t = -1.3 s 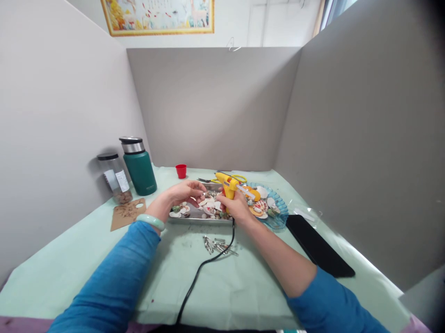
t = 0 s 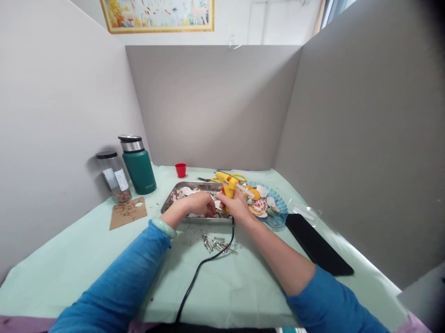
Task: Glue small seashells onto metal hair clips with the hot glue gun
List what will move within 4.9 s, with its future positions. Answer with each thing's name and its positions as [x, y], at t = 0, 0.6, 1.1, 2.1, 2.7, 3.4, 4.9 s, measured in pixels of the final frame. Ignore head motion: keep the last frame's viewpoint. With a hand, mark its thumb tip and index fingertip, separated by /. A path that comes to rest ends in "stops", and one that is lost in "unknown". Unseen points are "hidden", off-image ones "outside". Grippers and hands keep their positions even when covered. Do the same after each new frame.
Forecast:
metal hair clip: hidden [214, 197] [215, 194] [215, 192] [207, 186] [203, 184] [203, 184]
left hand: [209, 215]/[215, 218] [213, 208]/[213, 208] [216, 194]/[215, 193] [215, 193]/[215, 193] [205, 187]/[204, 187] [203, 185]/[201, 185] [203, 185]/[200, 185]
right hand: [218, 195]/[220, 190] [218, 195]/[220, 190] [219, 193]/[222, 188] [217, 195]/[220, 189] [219, 192]/[220, 189] [218, 193]/[219, 205] [216, 195]/[222, 210]

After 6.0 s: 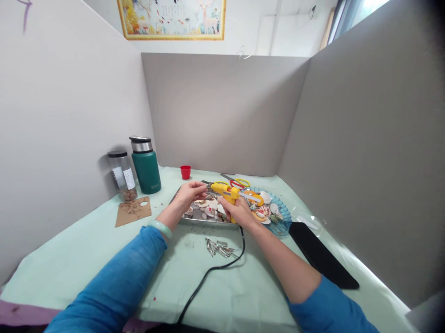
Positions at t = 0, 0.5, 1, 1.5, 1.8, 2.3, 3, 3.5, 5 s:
yellow hot glue gun: [230, 191] [230, 192] [230, 191] [230, 191] [230, 192] [231, 191] [239, 186] [236, 189] [242, 186]
metal hair clip: [208, 187] [208, 187] [208, 186] [208, 186] [208, 186] [209, 187] [218, 192] [218, 195] [220, 195]
left hand: [208, 187]/[205, 187] [207, 187]/[205, 187] [207, 187]/[204, 187] [208, 187]/[205, 187] [207, 186]/[205, 187] [208, 187]/[205, 188] [216, 194]/[215, 194] [217, 197]/[218, 197] [220, 200]/[218, 198]
right hand: [220, 198]/[228, 214] [220, 199]/[228, 215] [221, 198]/[227, 213] [220, 198]/[225, 212] [220, 199]/[225, 212] [221, 198]/[224, 211] [226, 194]/[229, 192] [224, 199]/[225, 198] [229, 194]/[231, 192]

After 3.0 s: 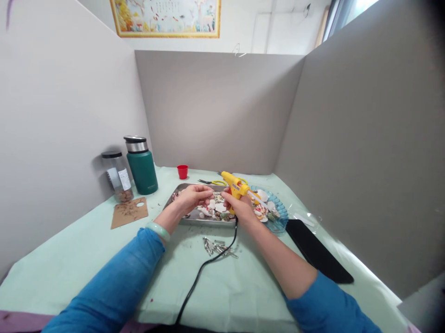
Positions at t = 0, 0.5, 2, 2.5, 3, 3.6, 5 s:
left hand: [213, 193]/[212, 194] [214, 197]/[215, 196] [217, 199]/[215, 197] [222, 197]/[219, 192] [224, 198]/[220, 194] stops

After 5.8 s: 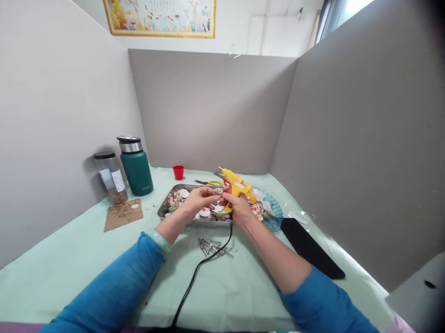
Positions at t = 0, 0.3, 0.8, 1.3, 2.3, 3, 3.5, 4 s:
yellow hot glue gun: [236, 185] [236, 185] [236, 186] [237, 185] [234, 185] [231, 186] [225, 190] [227, 186]
small seashell: [219, 191] [218, 193] [218, 195] [216, 189] [208, 188] [213, 192] hidden hidden
metal hair clip: [218, 193] [218, 194] [217, 196] [214, 190] [208, 189] [212, 193] hidden hidden
left hand: [220, 198]/[218, 198] [220, 198]/[217, 198] [218, 199]/[215, 201] [217, 192]/[214, 194] [209, 189]/[207, 192] [214, 193]/[210, 194] unknown
right hand: [222, 193]/[225, 190] [221, 193]/[223, 191] [223, 190]/[225, 189] [223, 190]/[225, 189] [221, 191]/[223, 191] [220, 192]/[219, 193] [213, 197]/[213, 209] [216, 193]/[215, 196]

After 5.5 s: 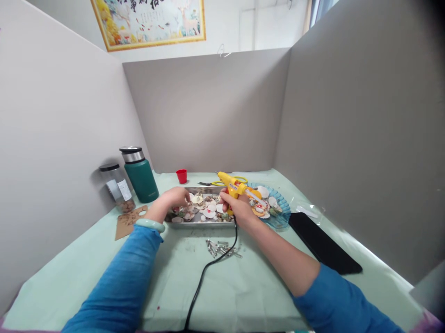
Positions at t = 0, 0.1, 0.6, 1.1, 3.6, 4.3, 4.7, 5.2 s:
small seashell: hidden hidden [208, 192] [217, 195] hidden hidden hidden hidden
left hand: [187, 208]/[191, 202] [183, 213]/[186, 209] [210, 200]/[210, 190] [215, 193]/[217, 193] [198, 212]/[198, 212] [199, 206]/[197, 208] [210, 203]/[207, 205] [213, 199]/[210, 202]

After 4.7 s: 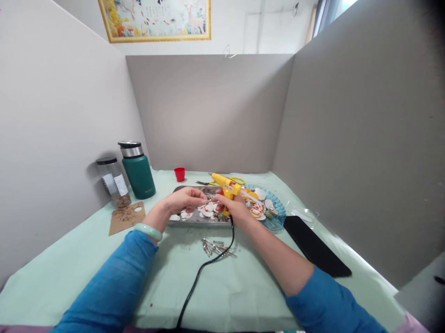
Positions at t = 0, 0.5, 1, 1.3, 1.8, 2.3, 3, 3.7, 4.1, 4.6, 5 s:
metal hair clip: [209, 199] [211, 197] [212, 198] [202, 187] stops
left hand: [207, 202]/[205, 204] [210, 199]/[208, 201] [213, 201]/[210, 201] [204, 190]/[201, 190] stops
right hand: [216, 196]/[218, 193] [215, 198]/[219, 192] [216, 196]/[220, 192] [215, 195]/[217, 194] [214, 195]/[213, 210] [213, 195]/[211, 198] stops

